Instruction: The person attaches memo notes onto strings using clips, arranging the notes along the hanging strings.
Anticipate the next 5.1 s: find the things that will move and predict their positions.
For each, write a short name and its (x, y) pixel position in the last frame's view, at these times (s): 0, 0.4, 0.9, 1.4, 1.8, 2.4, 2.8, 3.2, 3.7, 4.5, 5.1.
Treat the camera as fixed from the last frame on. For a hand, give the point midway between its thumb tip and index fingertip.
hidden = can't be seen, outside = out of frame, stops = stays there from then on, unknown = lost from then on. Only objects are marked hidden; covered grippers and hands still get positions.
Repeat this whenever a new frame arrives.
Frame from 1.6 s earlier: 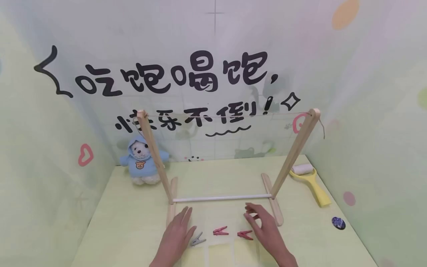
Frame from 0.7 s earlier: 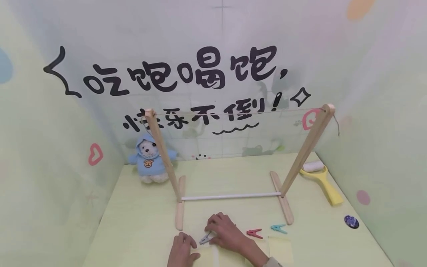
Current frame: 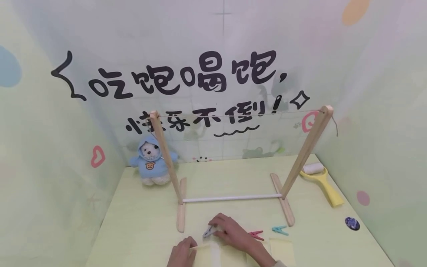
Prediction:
gray clothespin: (209, 232) (216, 210) (216, 149) (212, 104) (206, 109) (197, 112) (197, 117) stops
yellow memo note: (203, 240) (202, 230) (202, 161) (202, 133) (201, 130) (198, 130) stops
right hand: (211, 231) (220, 208) (221, 149) (216, 101) (208, 104) (198, 110) (214, 119) (254, 179) (265, 210) (240, 229) (237, 234)

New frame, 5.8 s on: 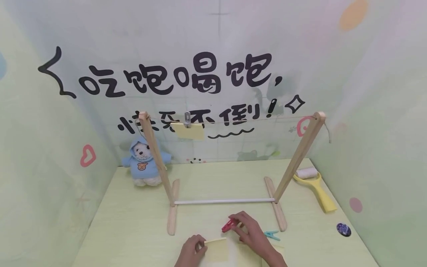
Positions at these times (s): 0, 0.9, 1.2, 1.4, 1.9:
red clothespin: (229, 225) (238, 160) (239, 129) (238, 115) (235, 114)
yellow memo note: (216, 250) (225, 162) (228, 144) (228, 139) (228, 135)
left hand: (208, 248) (214, 157) (216, 139) (216, 135) (216, 131)
right hand: (231, 224) (244, 160) (245, 129) (243, 112) (239, 110)

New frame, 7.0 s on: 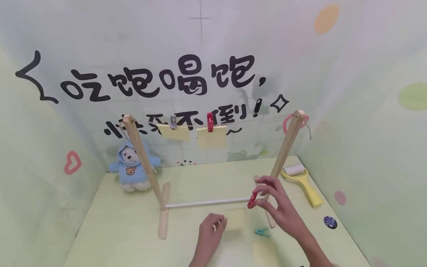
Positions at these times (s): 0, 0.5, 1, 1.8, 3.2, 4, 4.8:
red clothespin: (253, 200) (257, 140) (249, 114) (241, 119) stops
yellow memo note: (235, 220) (240, 157) (244, 138) (243, 136) (243, 132) stops
left hand: (228, 220) (232, 161) (236, 142) (235, 138) (258, 240) (260, 252) (259, 253)
right hand: (256, 199) (260, 137) (253, 108) (244, 113) (305, 207) (274, 220) (266, 235)

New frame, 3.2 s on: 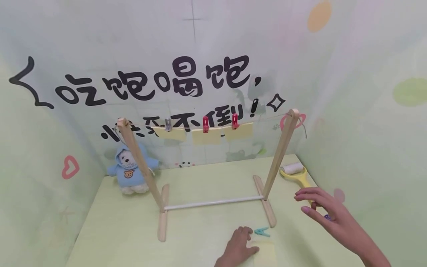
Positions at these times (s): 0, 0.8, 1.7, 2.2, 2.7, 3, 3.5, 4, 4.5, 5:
turquoise clothespin: (262, 232) (262, 232) (260, 232) (263, 227) (274, 212) (285, 184) (284, 132) (272, 111) (268, 113) (266, 117)
yellow memo note: (266, 255) (266, 255) (262, 253) (260, 252) (258, 230) (256, 214) (266, 153) (267, 136) stops
left hand: (257, 241) (260, 253) (259, 254) (255, 249) unknown
right hand: (302, 207) (273, 220) (266, 236) (269, 228) (280, 212) (292, 183) (291, 126) (280, 105) (276, 108) (272, 114)

